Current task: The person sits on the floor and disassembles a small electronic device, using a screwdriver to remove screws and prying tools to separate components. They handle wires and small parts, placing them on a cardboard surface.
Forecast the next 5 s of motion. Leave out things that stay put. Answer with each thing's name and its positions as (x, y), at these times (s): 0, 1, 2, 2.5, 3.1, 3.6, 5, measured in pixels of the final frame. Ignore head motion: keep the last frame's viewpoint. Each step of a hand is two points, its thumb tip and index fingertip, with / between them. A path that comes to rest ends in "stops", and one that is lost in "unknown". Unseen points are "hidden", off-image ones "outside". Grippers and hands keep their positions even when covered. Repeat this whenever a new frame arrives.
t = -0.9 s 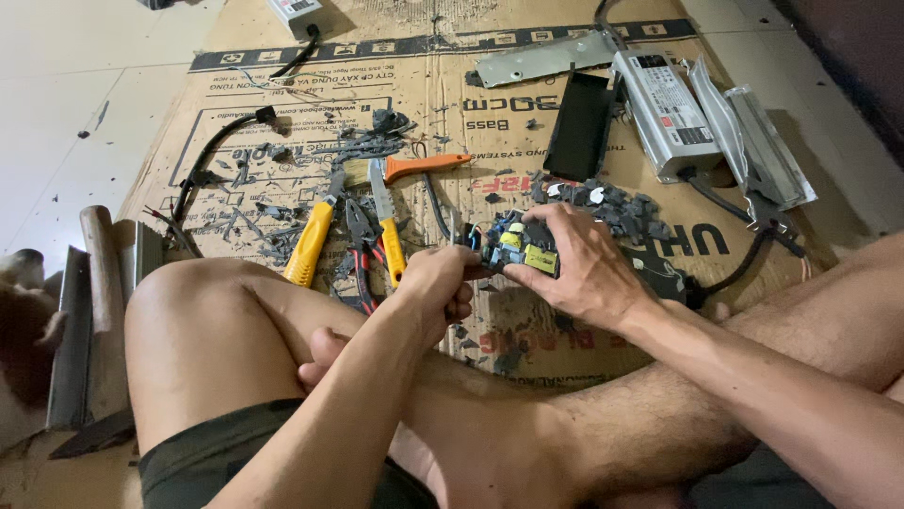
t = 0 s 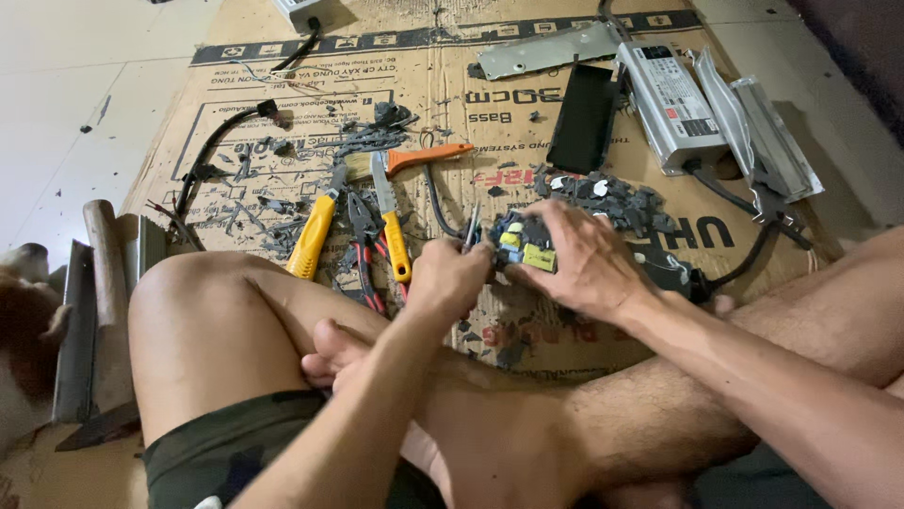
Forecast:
circuit board with yellow components and cables: (534, 243) (546, 241) (558, 218) (553, 222) (567, 214) (561, 219) (581, 202)
screwdriver with amber handle: (470, 238) (508, 286) stops
red and black pliers: (367, 246) (364, 222) (464, 235) (465, 236) stops
left hand: (487, 255)/(488, 277) (412, 244)/(356, 244) (432, 280)/(417, 247) (439, 282)/(426, 245) (437, 278)/(418, 241) (425, 284)/(427, 241) (493, 266)/(478, 286)
right hand: (519, 265)/(523, 212) (519, 273)/(554, 212) (523, 252)/(575, 190) (516, 257)/(571, 196) (526, 242)/(580, 190) (526, 248)/(575, 194) (546, 229)/(591, 185)

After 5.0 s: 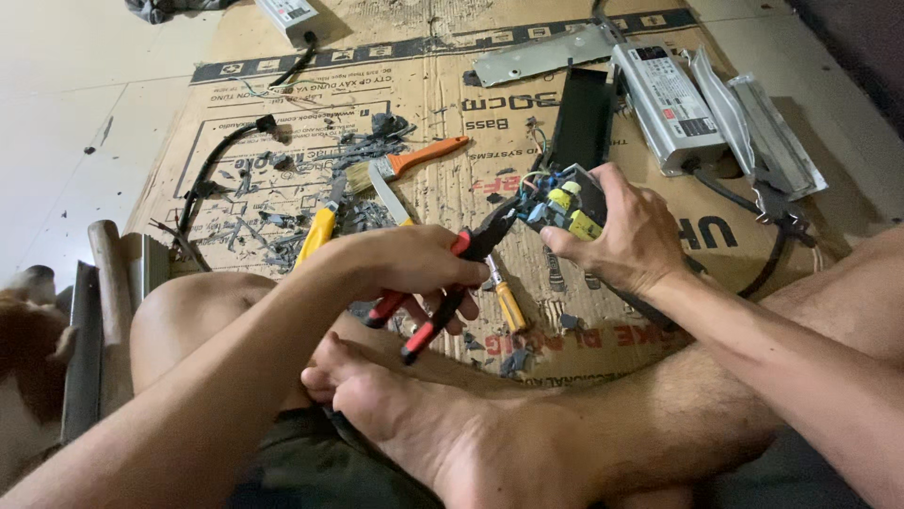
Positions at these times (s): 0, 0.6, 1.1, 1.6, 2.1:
circuit board with yellow components and cables: (579, 208) (577, 208) (590, 201) (602, 190) (561, 227)
red and black pliers: (463, 254) (475, 230) (480, 251) (527, 254) (478, 251)
left hand: (492, 276)/(478, 296) (424, 276)/(452, 202) (510, 255)/(506, 264) (521, 217)/(569, 203) (502, 269)/(483, 276)
right hand: (545, 237)/(589, 190) (539, 236)/(592, 193) (549, 237)/(602, 185) (562, 210)/(630, 171) (551, 233)/(560, 193)

